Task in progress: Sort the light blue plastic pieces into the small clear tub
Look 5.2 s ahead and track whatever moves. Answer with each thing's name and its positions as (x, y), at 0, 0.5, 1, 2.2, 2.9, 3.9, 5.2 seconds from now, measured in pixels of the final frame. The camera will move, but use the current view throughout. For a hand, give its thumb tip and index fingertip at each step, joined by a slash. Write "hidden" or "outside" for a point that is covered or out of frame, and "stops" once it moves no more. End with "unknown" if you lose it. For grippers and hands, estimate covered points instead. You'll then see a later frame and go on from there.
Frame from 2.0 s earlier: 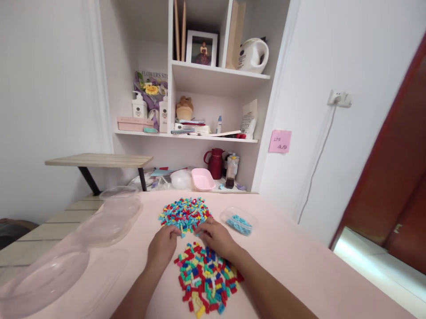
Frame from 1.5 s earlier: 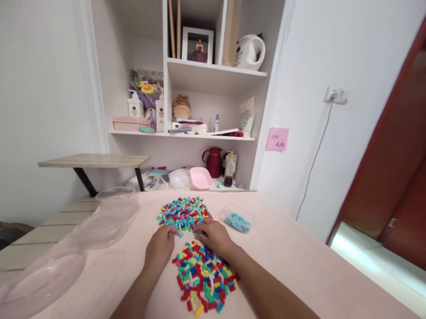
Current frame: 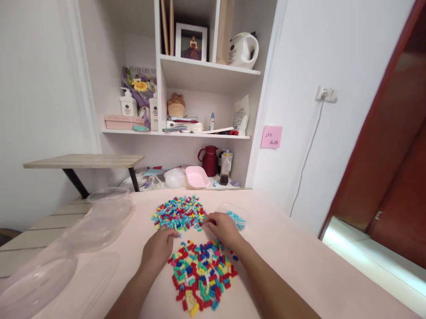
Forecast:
light blue plastic piece: (199, 229) (199, 231) (194, 228) (193, 228) (222, 206) hidden hidden
left hand: (170, 236)/(179, 237) (170, 236)/(179, 236) (173, 240)/(186, 239) (167, 231)/(176, 231) (164, 232)/(172, 231) (167, 234)/(175, 234) (168, 235)/(176, 236)
right hand: (209, 225)/(204, 227) (204, 232)/(199, 229) (199, 228)/(193, 226) (201, 225)/(192, 223) (224, 206)/(222, 206) (205, 231)/(199, 231) (204, 229)/(195, 228)

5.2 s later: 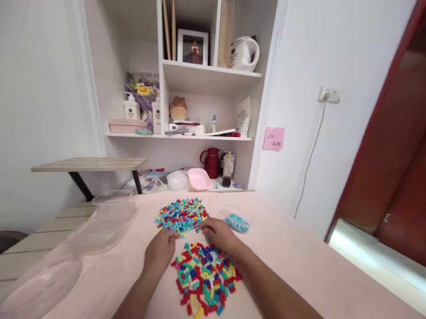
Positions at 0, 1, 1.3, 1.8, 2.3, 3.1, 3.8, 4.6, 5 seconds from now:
light blue plastic piece: (198, 230) hidden hidden hidden hidden (227, 207) hidden hidden hidden
left hand: (171, 237)/(179, 238) (171, 237)/(179, 238) (177, 241)/(186, 241) (164, 232)/(172, 232) (159, 232)/(167, 231) (157, 231)/(165, 231) (157, 232)/(165, 229) (160, 236)/(168, 232) (176, 238)/(185, 237)
right hand: (207, 231)/(199, 231) (213, 234)/(203, 236) (210, 240)/(199, 245) (197, 239)/(190, 237) (202, 236)/(195, 231) (228, 207)/(228, 206) (223, 210)/(214, 204) (202, 236)/(194, 237) (202, 238)/(194, 238)

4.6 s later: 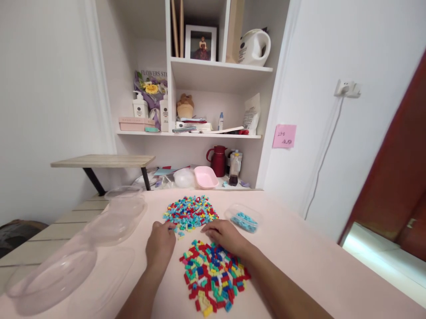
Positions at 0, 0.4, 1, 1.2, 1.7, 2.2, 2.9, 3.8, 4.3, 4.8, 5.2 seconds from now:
light blue plastic piece: hidden hidden hidden hidden hidden hidden hidden hidden (200, 235) (214, 217) (243, 194)
left hand: (169, 231)/(175, 228) (184, 234)/(193, 234) (179, 234)/(188, 238) (180, 234)/(189, 236) (183, 236)/(192, 241) (180, 233)/(189, 236) (180, 234)/(189, 237) (185, 239)/(195, 243) (185, 236)/(195, 240) (177, 230)/(183, 230) (178, 228)/(182, 229)
right hand: (210, 233)/(202, 233) (209, 234)/(202, 234) (206, 235)/(198, 235) (207, 234)/(198, 232) (208, 233)/(198, 229) (204, 238)/(199, 233) (202, 242)/(198, 238) (233, 206)/(227, 200) (207, 237)/(200, 235) (218, 220)/(214, 219) (246, 197)/(242, 196)

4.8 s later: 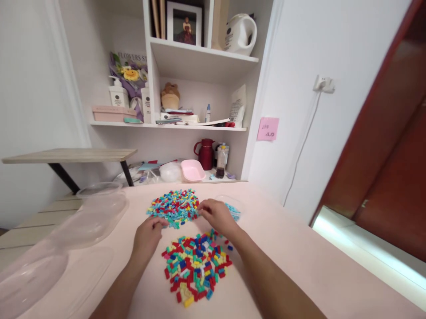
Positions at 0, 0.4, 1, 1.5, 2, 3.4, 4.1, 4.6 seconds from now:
light blue plastic piece: (198, 210) (226, 186) hidden hidden hidden hidden hidden hidden
light blue plastic piece: hidden hidden hidden hidden hidden (180, 236) (183, 227) (200, 213)
left hand: (160, 225)/(167, 225) (161, 224)/(166, 224) (161, 224)/(166, 223) (162, 226)/(169, 225) (166, 231)/(177, 230) (164, 229)/(173, 232) (172, 233)/(183, 236) (158, 227)/(167, 229)
right hand: (202, 212)/(198, 213) (230, 189)/(226, 188) (237, 189)/(233, 184) (196, 218)/(186, 213) (189, 226)/(182, 224) (194, 231)/(184, 236) (193, 226)/(183, 229) (188, 233)/(181, 235)

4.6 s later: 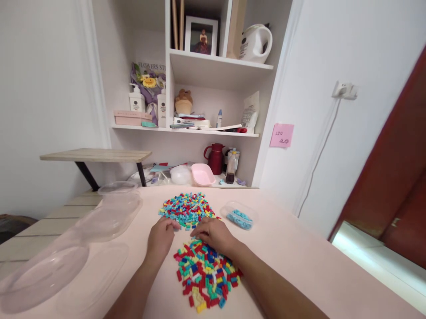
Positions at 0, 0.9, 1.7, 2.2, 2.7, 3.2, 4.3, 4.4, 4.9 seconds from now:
light blue plastic piece: (211, 217) (239, 195) hidden hidden hidden hidden hidden hidden hidden
right hand: (198, 237)/(191, 237) (243, 197)/(240, 197) (207, 226)/(199, 220) (209, 225)/(200, 222) (211, 229)/(205, 227) (211, 228)/(207, 228) (212, 225)/(201, 219) (211, 225)/(201, 221) (213, 229)/(205, 224)

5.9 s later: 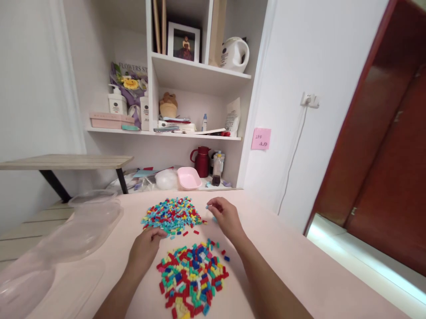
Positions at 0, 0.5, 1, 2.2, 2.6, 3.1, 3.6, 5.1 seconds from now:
light blue plastic piece: hidden hidden hidden hidden hidden hidden (183, 243) (192, 233)
left hand: (158, 237)/(167, 236) (160, 235)/(166, 235) (156, 235)/(164, 234) (156, 237)/(164, 235) (167, 242)/(178, 242) (163, 237)/(171, 238) stops
right hand: (210, 208)/(208, 207) (228, 200)/(224, 194) (200, 226)/(191, 224) (189, 239)/(175, 233) (191, 235)/(185, 234) (186, 245)/(178, 242) (189, 247)/(185, 244) (194, 236)/(190, 232)

